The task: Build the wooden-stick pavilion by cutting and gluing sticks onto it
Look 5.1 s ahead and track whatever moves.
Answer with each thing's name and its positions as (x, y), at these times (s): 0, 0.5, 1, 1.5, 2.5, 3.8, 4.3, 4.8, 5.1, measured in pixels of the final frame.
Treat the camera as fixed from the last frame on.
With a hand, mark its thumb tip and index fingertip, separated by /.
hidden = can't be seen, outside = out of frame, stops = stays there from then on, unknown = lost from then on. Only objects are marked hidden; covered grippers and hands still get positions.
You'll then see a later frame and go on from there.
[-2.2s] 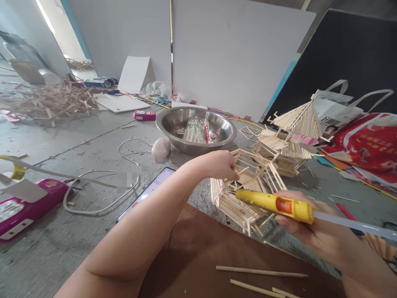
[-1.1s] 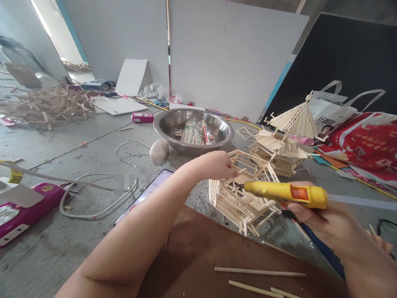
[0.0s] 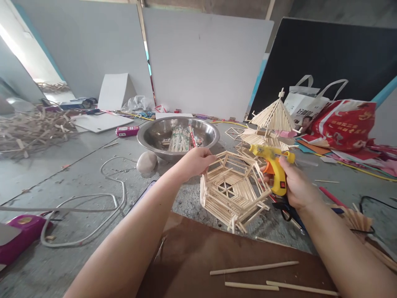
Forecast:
yellow hot glue gun: (274, 162) (275, 161) (277, 161) (279, 162) (358, 135) (331, 220) outside outside outside
short wooden stick: hidden hidden hidden outside outside outside (265, 295) (252, 232) (246, 201)
left hand: (217, 159)/(210, 166) (210, 156)/(208, 159) (210, 159)/(207, 160) (211, 150)/(207, 154) (266, 284)/(260, 286) outside (232, 284)/(238, 297) (229, 229)/(230, 236) (214, 166)/(211, 170)
right hand: (279, 158)/(267, 163) (280, 159)/(267, 163) (282, 155)/(269, 161) (285, 155)/(270, 161) (383, 127)/(334, 129) (337, 221)/(332, 219) outside unknown

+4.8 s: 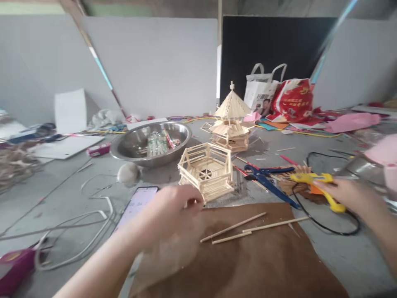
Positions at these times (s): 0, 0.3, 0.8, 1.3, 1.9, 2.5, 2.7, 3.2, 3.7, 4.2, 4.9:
short wooden stick: (219, 203) (211, 182) (199, 151) (195, 149) (194, 156) stops
left hand: (196, 204)/(200, 209) (179, 162)/(180, 166) (196, 160)/(193, 167) (183, 151)/(184, 157) (186, 160)/(186, 160) (183, 162)/(182, 165) (182, 159)/(181, 164) (181, 157)/(180, 162) (186, 161)/(185, 164) (190, 163)/(187, 167) (190, 160)/(187, 164)

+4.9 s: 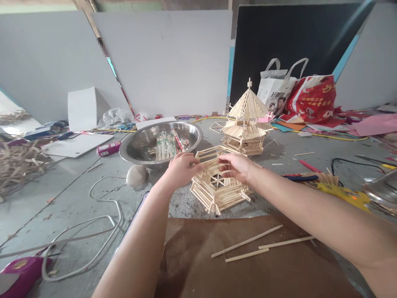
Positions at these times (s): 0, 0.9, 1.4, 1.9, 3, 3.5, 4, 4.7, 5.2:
short wooden stick: (209, 161) (251, 198) (253, 241) (241, 238) (233, 226) (232, 224) (226, 216) (232, 226) (246, 249)
blue cutter pliers: (301, 178) (301, 178) (301, 178) (288, 185) outside (333, 169) (350, 165) (395, 153) (310, 210)
left hand: (204, 164)/(201, 168) (261, 205)/(260, 209) (259, 250)/(256, 248) (247, 247)/(247, 236) (236, 230)/(235, 227) (233, 228)/(234, 224) (227, 220)/(228, 217) (233, 231)/(235, 226) (251, 256)/(251, 258)
right hand: (220, 158)/(220, 158) (263, 201)/(259, 199) (277, 237)/(267, 226) (292, 197)/(292, 193) outside/(389, 217) (334, 170)/(320, 176) unknown

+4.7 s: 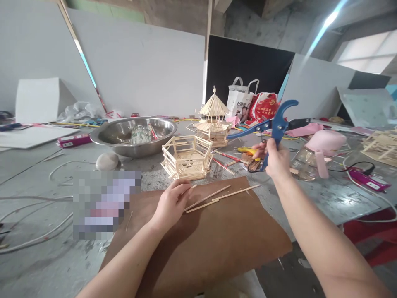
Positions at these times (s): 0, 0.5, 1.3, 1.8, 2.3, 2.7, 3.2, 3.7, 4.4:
short wooden stick: (191, 189) (198, 198) (190, 187) (196, 198) (197, 198) (197, 199) (192, 193) (189, 190) (194, 194)
blue cutter pliers: (275, 128) (232, 159) (231, 177) (209, 195) (210, 197) (210, 198) (201, 195) (202, 192) (211, 190)
left hand: (191, 191)/(194, 190) (200, 200)/(202, 205) (193, 191)/(195, 195) (199, 199)/(202, 205) (200, 199)/(201, 208) (202, 204)/(201, 209) (203, 197)/(199, 198) (202, 201)/(195, 182) (197, 197)/(202, 191)
right hand: (269, 140)/(261, 144) (234, 179)/(222, 173) (231, 188)/(227, 171) (218, 202)/(212, 182) (216, 204)/(212, 187) (217, 204)/(213, 191) (210, 204)/(206, 189) (211, 199)/(206, 185) (219, 197)/(213, 180)

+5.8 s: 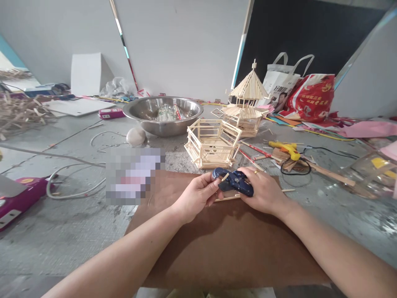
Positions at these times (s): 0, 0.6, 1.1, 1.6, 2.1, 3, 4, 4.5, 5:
short wooden stick: (222, 180) (224, 181) (224, 181) (224, 181) (225, 181) (224, 182) (225, 179) (227, 168) (231, 166)
blue cutter pliers: (234, 181) (235, 183) (235, 182) (235, 183) (235, 183) (234, 183) (239, 180) (251, 166) (253, 166)
left hand: (223, 180)/(222, 187) (224, 182)/(223, 188) (225, 182)/(222, 189) (224, 182)/(222, 190) (225, 182)/(221, 192) (225, 182)/(222, 192) (223, 183)/(224, 191) (230, 188)/(225, 175) (177, 122)/(173, 114)
right hand: (242, 191)/(237, 171) (243, 191)/(237, 174) (244, 191)/(237, 174) (243, 192)/(237, 175) (244, 192)/(237, 175) (243, 192)/(237, 175) (248, 191)/(241, 179) (253, 177)/(252, 169) (253, 176)/(251, 168)

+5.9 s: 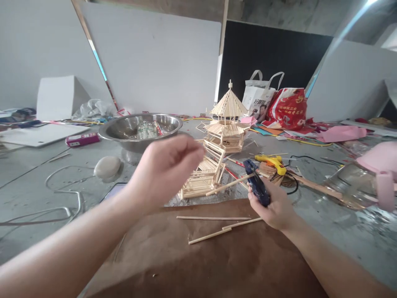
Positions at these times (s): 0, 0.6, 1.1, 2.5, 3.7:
stick pavilion with pointed roof: (228, 118) (228, 118) (228, 118) hidden (205, 124)
short wooden stick: (231, 184) (297, 160) (237, 151) (231, 165) (234, 166)
blue cutter pliers: (257, 183) (291, 184) (249, 182) (244, 190) (244, 192)
left hand: (200, 151)/(200, 157) (269, 240)/(256, 185) (238, 236)/(227, 181) (231, 239)/(225, 187) (232, 238)/(226, 187)
right hand: (252, 195)/(251, 193) (262, 195)/(258, 185) (250, 162)/(246, 155) unknown

